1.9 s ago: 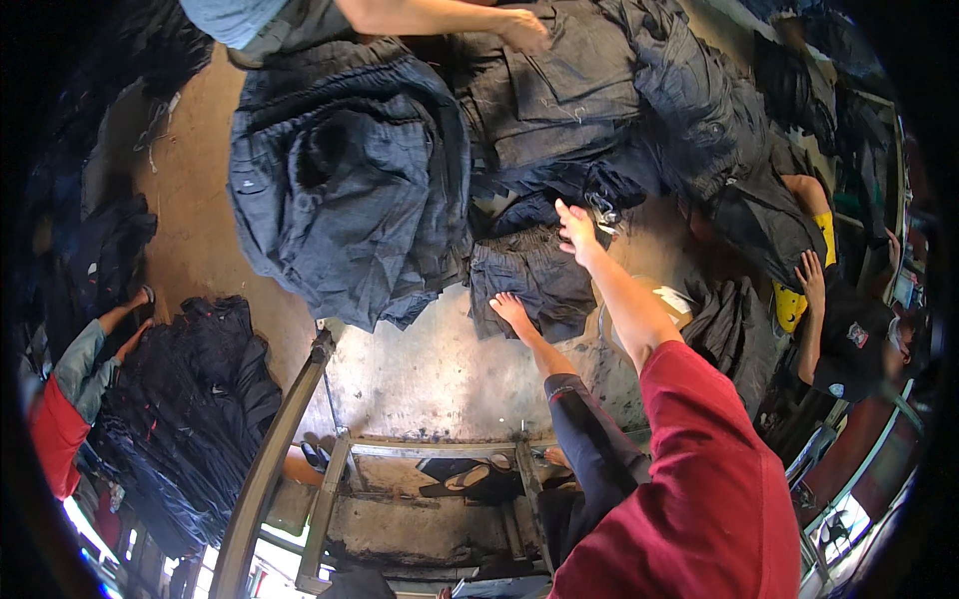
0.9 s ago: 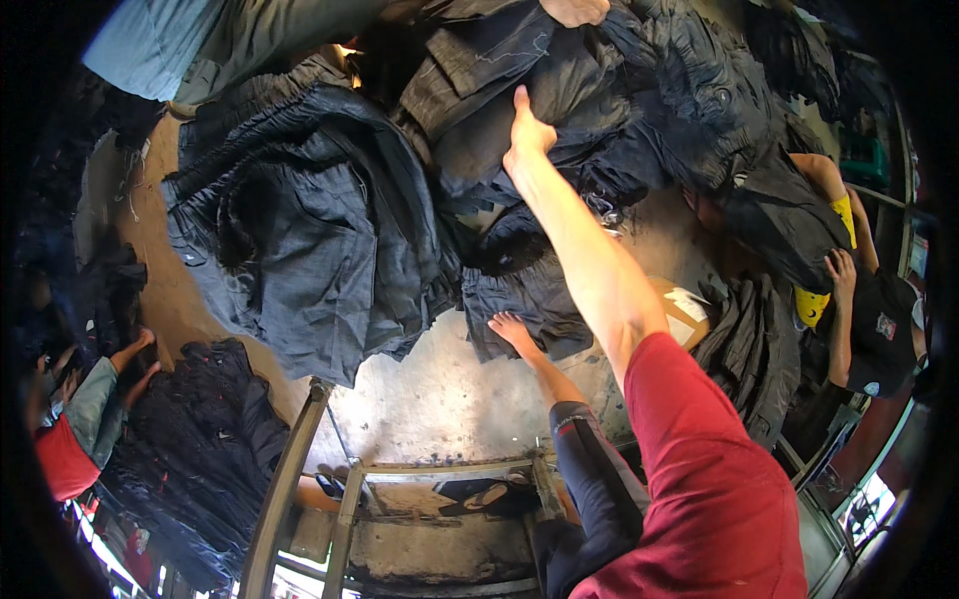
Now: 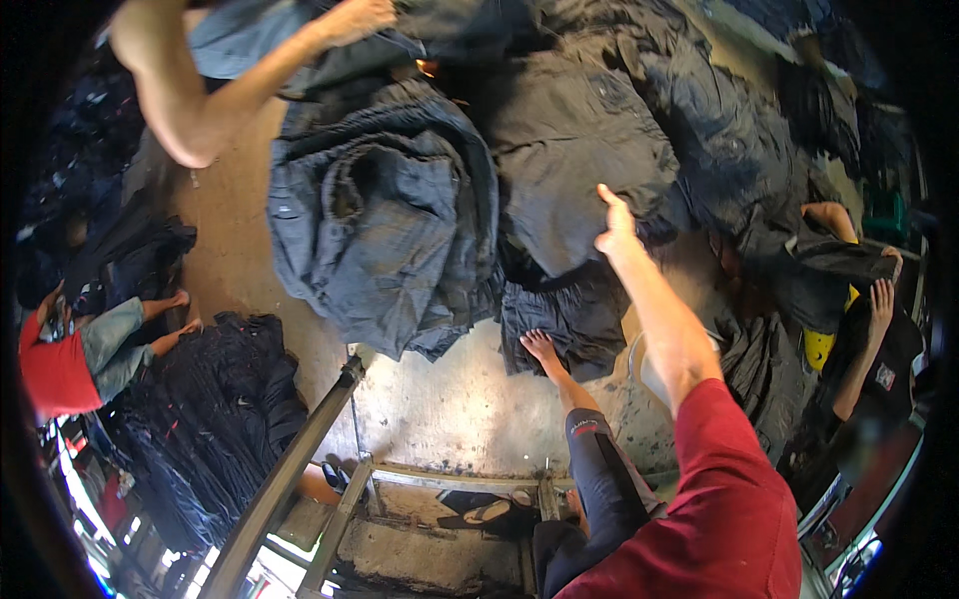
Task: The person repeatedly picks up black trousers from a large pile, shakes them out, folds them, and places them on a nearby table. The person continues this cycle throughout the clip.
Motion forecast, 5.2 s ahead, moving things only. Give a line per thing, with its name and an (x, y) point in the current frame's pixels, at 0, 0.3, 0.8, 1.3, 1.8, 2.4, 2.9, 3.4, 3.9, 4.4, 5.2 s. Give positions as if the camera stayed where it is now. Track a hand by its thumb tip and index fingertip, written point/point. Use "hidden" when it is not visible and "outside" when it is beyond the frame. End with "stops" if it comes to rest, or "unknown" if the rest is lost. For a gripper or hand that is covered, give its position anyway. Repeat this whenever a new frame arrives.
stack of black shorts: (577, 157) (638, 219) (707, 545) hidden outside (473, 592) (472, 576) outside outside stops
right hand: (597, 184)/(587, 189) (706, 185)/(701, 191) (787, 524)/(818, 463) unknown

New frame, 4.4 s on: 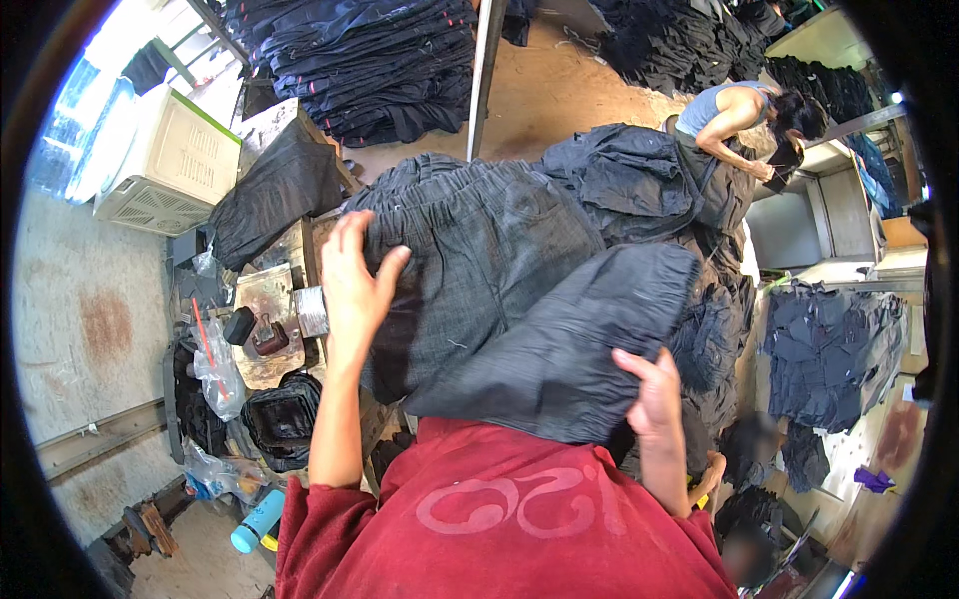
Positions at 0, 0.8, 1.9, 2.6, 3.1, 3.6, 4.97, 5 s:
bundle of black shorts: (577, 344) (567, 358) (698, 467) (674, 561) (635, 567) (702, 497) (631, 568) (632, 566)
black shorts: hidden (498, 400) (492, 363) (579, 386) (588, 335) (588, 335) hidden hidden
black shorts: hidden (452, 246) (452, 246) (452, 246) (452, 246) (458, 259) (594, 354) (597, 351)
left hand: (408, 258)/(376, 221) (556, 495)/(556, 462) (540, 462)/(559, 443) (616, 390)/(630, 402) (684, 310)/(706, 288) (469, 161)/(449, 129) (602, 397)/(608, 381) (605, 392)/(611, 377)
right hand: (616, 353)/(623, 322) (598, 409)/(586, 377) (753, 472)/(746, 464) (695, 597)/(696, 595) outside/(664, 598) (733, 543)/(733, 533) outside/(654, 596) outside/(655, 595)

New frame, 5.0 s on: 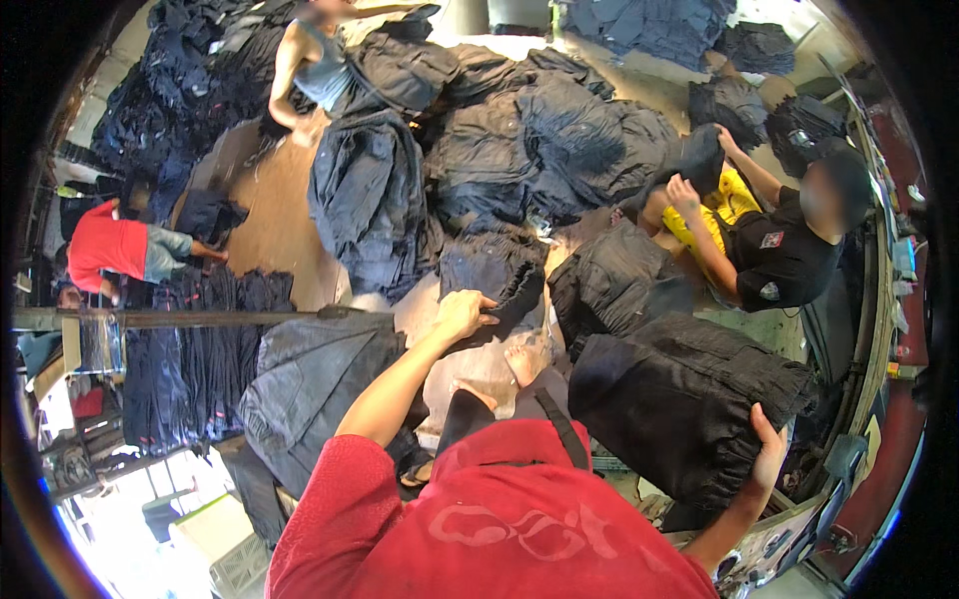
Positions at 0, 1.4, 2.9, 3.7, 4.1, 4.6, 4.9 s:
bundle of black shorts: (692, 404) (433, 426) (635, 349) (705, 412) (708, 428) (694, 400) (634, 348)
black shorts: (491, 285) hidden (401, 357) hidden hidden hidden hidden
black shorts: (312, 386) (286, 416) (648, 314) (715, 392) (716, 416) (702, 384) (652, 321)
black shorts: hidden hidden (338, 409) (469, 276) (489, 279) stops
left hand: (497, 321)/(490, 305) (190, 366)/(196, 368) (238, 450)/(223, 446) (493, 277)/(476, 235) (509, 266)/(499, 230) (403, 214)/(374, 180) (247, 369)/(241, 374)
right hand: (758, 407)/(763, 389) (443, 429)/(455, 386) (736, 340)/(715, 340) (770, 448)/(763, 443) (760, 459)/(754, 448) (748, 425)/(737, 410) (713, 390)/(703, 359)

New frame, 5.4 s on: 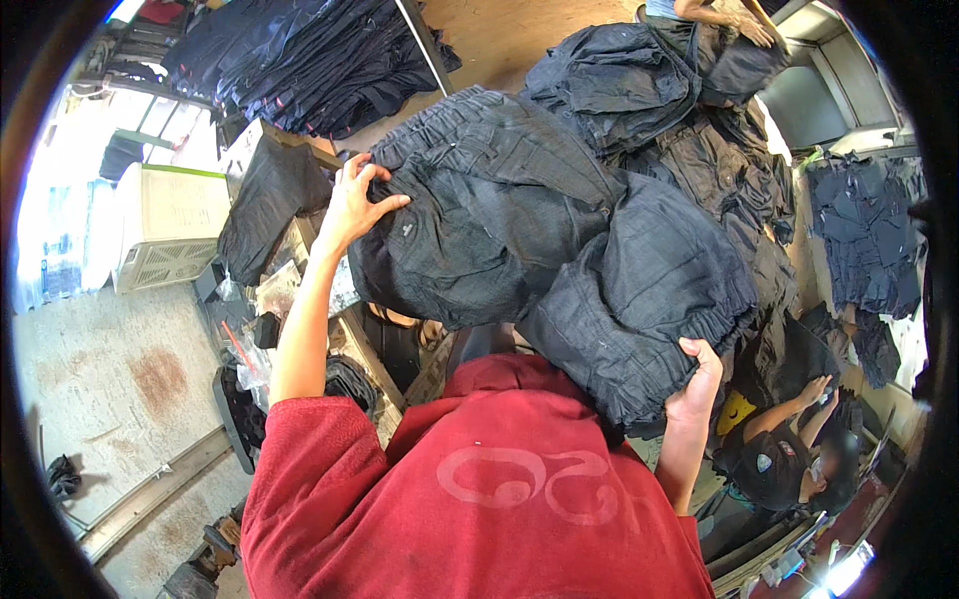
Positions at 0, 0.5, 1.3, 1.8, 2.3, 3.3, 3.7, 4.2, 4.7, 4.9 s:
bundle of black shorts: (644, 299) (681, 359) (696, 452) (683, 467) (690, 463) (658, 288) (672, 316) (742, 423) (700, 470) (696, 467)
black shorts: (652, 292) (691, 352) (707, 447) (692, 465) (697, 460) (666, 278) (679, 308) (750, 419) (708, 466) (706, 463)
black shorts: (479, 217) (516, 225) (735, 274) (664, 300) (649, 248) (649, 248) (649, 248) (649, 248) (649, 248) hidden
black shorts: hidden hidden (747, 307) (747, 307) (747, 307) (479, 201) (491, 198) (656, 285) (619, 297) (624, 250)
left hand: (401, 197)/(380, 173) (406, 145)/(388, 152) (779, 272)/(776, 251) (641, 304)/(649, 299) (695, 216)/(714, 202) (401, 168)/(364, 161) (418, 161)/(395, 149) (639, 351)/(681, 344) (650, 298)/(667, 295) (679, 217)/(685, 178)
right hand: (689, 341)/(686, 342) (724, 407)/(719, 397) (706, 509)/(704, 496) (683, 520)/(682, 514) (687, 518)/(686, 514) (702, 326)/(698, 323) (722, 345)/(718, 340) (772, 492)/(767, 473) (717, 526)/(716, 517) (712, 525)/(711, 512)

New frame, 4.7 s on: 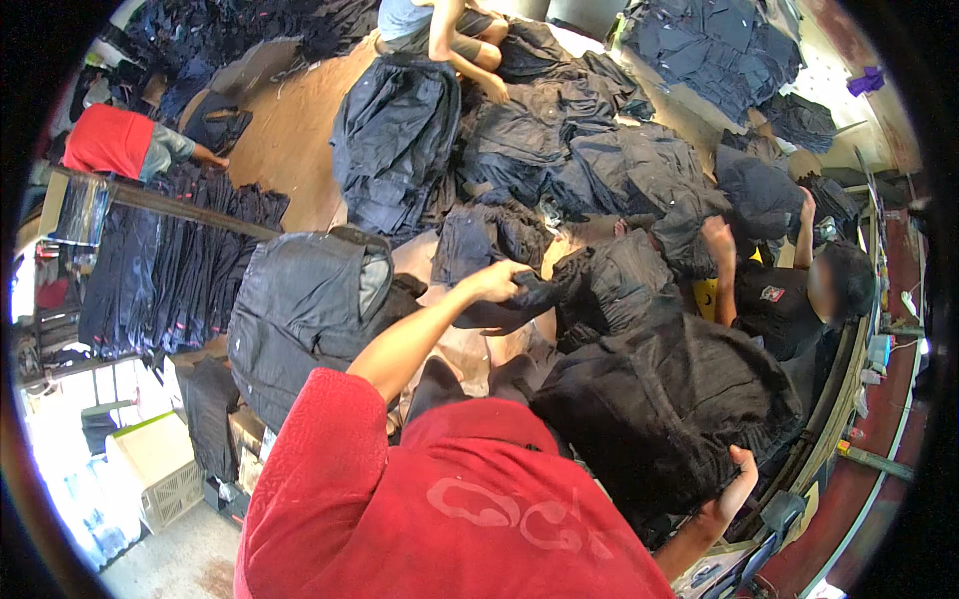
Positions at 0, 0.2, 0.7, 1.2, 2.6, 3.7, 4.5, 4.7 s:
bundle of black shorts: (674, 412) (671, 410) (652, 376) (632, 360) (682, 404) (667, 388) (546, 319) (547, 338)
black shorts: (682, 401) (680, 398) (657, 366) (638, 349) (689, 396) (674, 379) (548, 305) (549, 325)
black shorts: (524, 297) (499, 255) (494, 256) (494, 256) (494, 256) hidden hidden hidden
black shorts: (307, 314) (307, 314) (327, 324) (294, 310) (483, 388) (488, 245) stops
black shorts: hidden hidden hidden hidden (416, 321) (416, 321) (316, 336) (281, 353)
left hand: (519, 290)/(535, 274) (491, 200)/(471, 164) (249, 280)/(233, 283) (210, 280)/(199, 270) (508, 450)/(530, 436) (498, 171)/(505, 139) (262, 348)/(237, 329) (224, 342)/(218, 329)
right hand: (736, 451)/(731, 441) (731, 452)/(724, 438) (732, 403)/(716, 394) (740, 405)/(726, 393) (738, 454)/(730, 441) (715, 430)/(708, 427) (644, 343)/(636, 329) (629, 342)/(621, 328)

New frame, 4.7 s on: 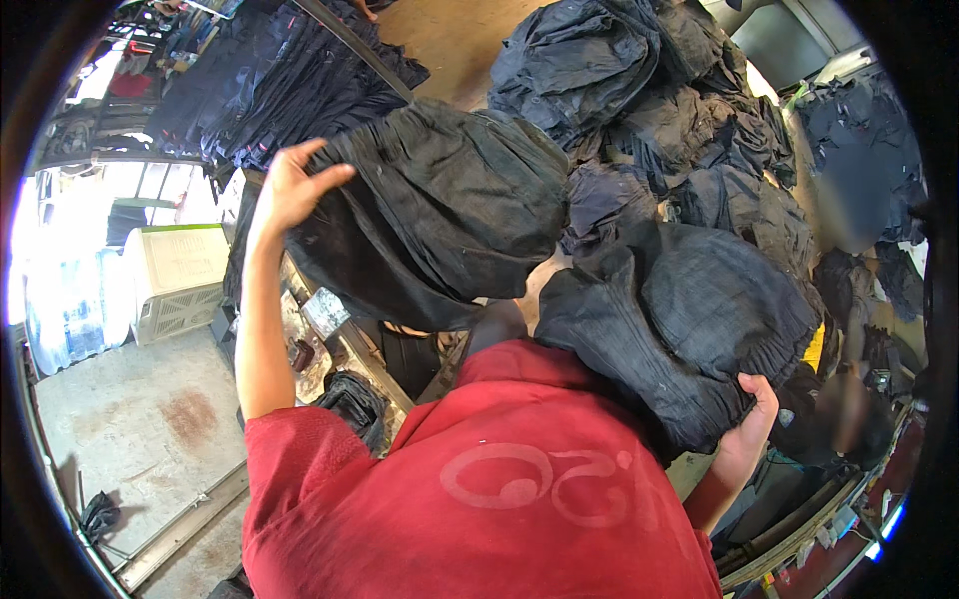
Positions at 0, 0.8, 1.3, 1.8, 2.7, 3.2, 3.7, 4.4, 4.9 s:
bundle of black shorts: (682, 332) (612, 267) (719, 327) (687, 346) (707, 376) (697, 393) (694, 396) (687, 362) (619, 265)
black shorts: (427, 210) (563, 271) (715, 319) (686, 338) (695, 372) (670, 386) (669, 389) (679, 358) (615, 264)
black shorts: hidden (405, 204) (444, 211) (438, 205) (572, 231) (589, 271) (649, 219) (606, 222) hidden
black shorts: hidden hidden hidden hidden (422, 192) (422, 192) (422, 192) (447, 212) (463, 248)
left hand: (345, 169)/(340, 154) (658, 390)/(674, 360) (352, 197)/(319, 203) (376, 216)/(370, 217) (583, 277)/(584, 272) (605, 277)/(611, 269) (672, 171)/(678, 139) (385, 186)/(358, 168) (525, 283)/(512, 276)
right hand: (746, 375)/(743, 359) (668, 315)/(657, 300) (784, 375)/(779, 352) (759, 386)/(760, 361) (747, 427)/(751, 408) (715, 457)/(718, 444) (713, 457)/(720, 442) (742, 410)/(749, 388) (628, 279)/(631, 271)

